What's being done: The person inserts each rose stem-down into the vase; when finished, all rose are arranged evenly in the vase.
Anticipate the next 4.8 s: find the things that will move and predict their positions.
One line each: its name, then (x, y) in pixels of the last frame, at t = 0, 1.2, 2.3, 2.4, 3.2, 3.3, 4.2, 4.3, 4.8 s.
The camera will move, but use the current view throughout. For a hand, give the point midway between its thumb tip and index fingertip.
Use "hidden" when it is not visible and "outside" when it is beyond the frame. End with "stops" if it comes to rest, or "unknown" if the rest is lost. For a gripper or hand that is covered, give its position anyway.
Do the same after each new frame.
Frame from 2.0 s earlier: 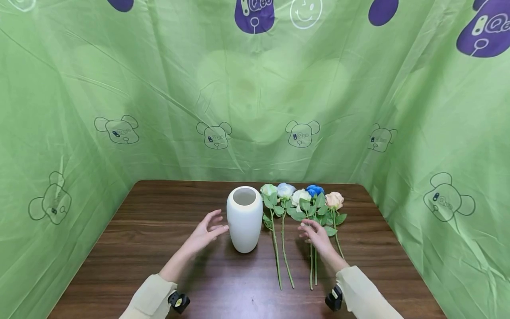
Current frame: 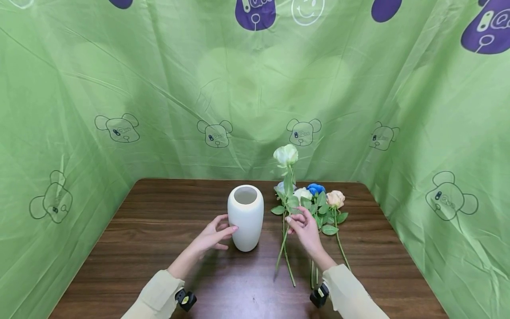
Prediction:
pale green rose: (288, 193) (318, 137) (227, 152) (229, 152) (235, 167) stops
right hand: (290, 215) (296, 162) (247, 194) (248, 196) (265, 186) (274, 189) (286, 226) (286, 229) (282, 232)

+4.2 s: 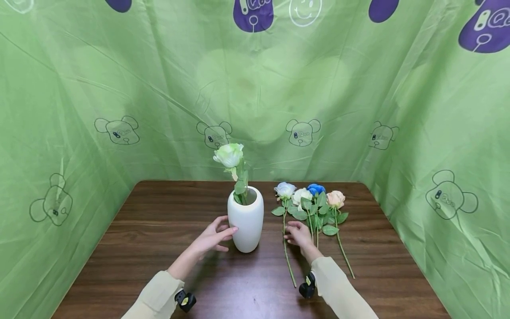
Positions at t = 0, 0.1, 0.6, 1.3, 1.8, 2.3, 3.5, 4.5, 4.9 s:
pale blue rose: (284, 214) (284, 214) (284, 215) (283, 215) (288, 211) (298, 186) (320, 120) (253, 147) (253, 170)
right hand: (286, 227) (286, 230) (283, 232) (288, 230) (289, 225) (296, 208) (297, 150) (253, 191) (252, 194)

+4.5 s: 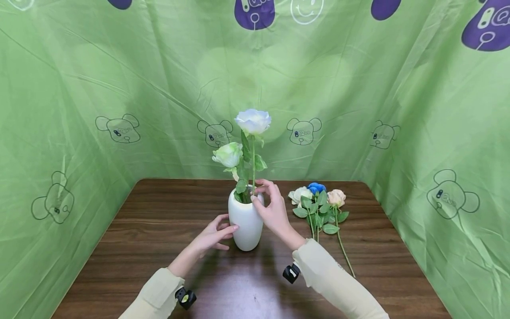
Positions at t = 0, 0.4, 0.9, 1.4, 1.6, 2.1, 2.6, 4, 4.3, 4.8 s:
pale blue rose: (253, 146) (253, 168) stops
cream white rose: (306, 211) (306, 211) (306, 211) (306, 211) (306, 211) (306, 211) (307, 210) (326, 162) (335, 151) (330, 133)
right hand: (254, 190) (253, 193) (273, 192) (299, 204) (307, 211) (313, 224) (309, 225) (318, 178) (324, 166) (311, 152)

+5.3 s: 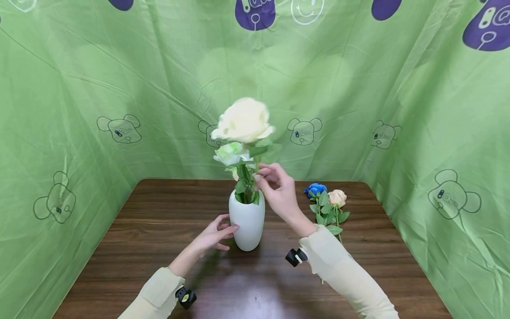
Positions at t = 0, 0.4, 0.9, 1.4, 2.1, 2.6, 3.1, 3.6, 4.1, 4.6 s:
cream white rose: (248, 137) (217, 161) (214, 169) (217, 180) stops
deep blue rose: (319, 208) (319, 208) (319, 208) (319, 208) (319, 208) (319, 208) (319, 208) (322, 211) (310, 192) (304, 179)
right hand: (256, 173) (238, 188) (240, 196) (246, 193) (285, 198) (311, 210) (325, 228) (320, 233) (310, 217) (305, 209)

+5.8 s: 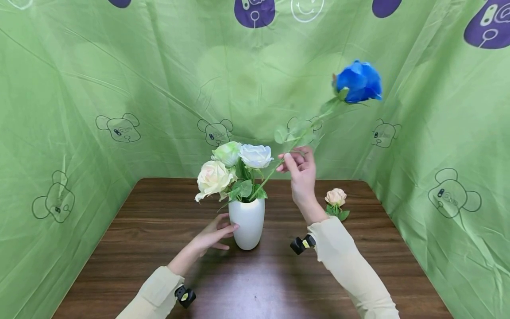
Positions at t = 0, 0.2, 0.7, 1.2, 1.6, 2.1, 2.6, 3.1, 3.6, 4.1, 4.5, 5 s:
deep blue rose: (327, 111) (288, 115) (230, 153) (227, 178) (224, 180) (235, 162) stops
right hand: (285, 154) (263, 171) (250, 195) (246, 184) (238, 192) (241, 180) (238, 179) (241, 178) (263, 175) (314, 198) (337, 211) (340, 229)

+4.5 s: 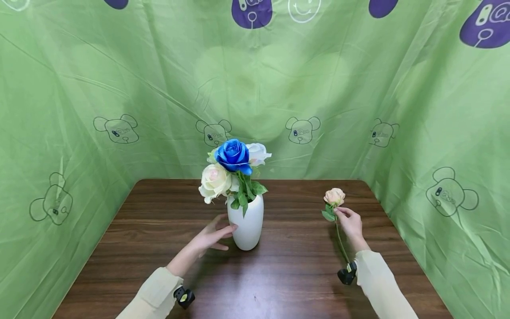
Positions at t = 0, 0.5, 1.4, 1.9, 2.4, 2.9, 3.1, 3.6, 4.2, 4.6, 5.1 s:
peach rose: (335, 214) (336, 216) (323, 200) (318, 178) (320, 145) (320, 124) (306, 119) (284, 113) (255, 147) (258, 152) (268, 171)
right hand: (336, 211) (338, 228) (323, 214) (317, 200) (309, 169) (295, 154) (286, 156) (271, 159) (254, 185) (252, 192) (257, 186)

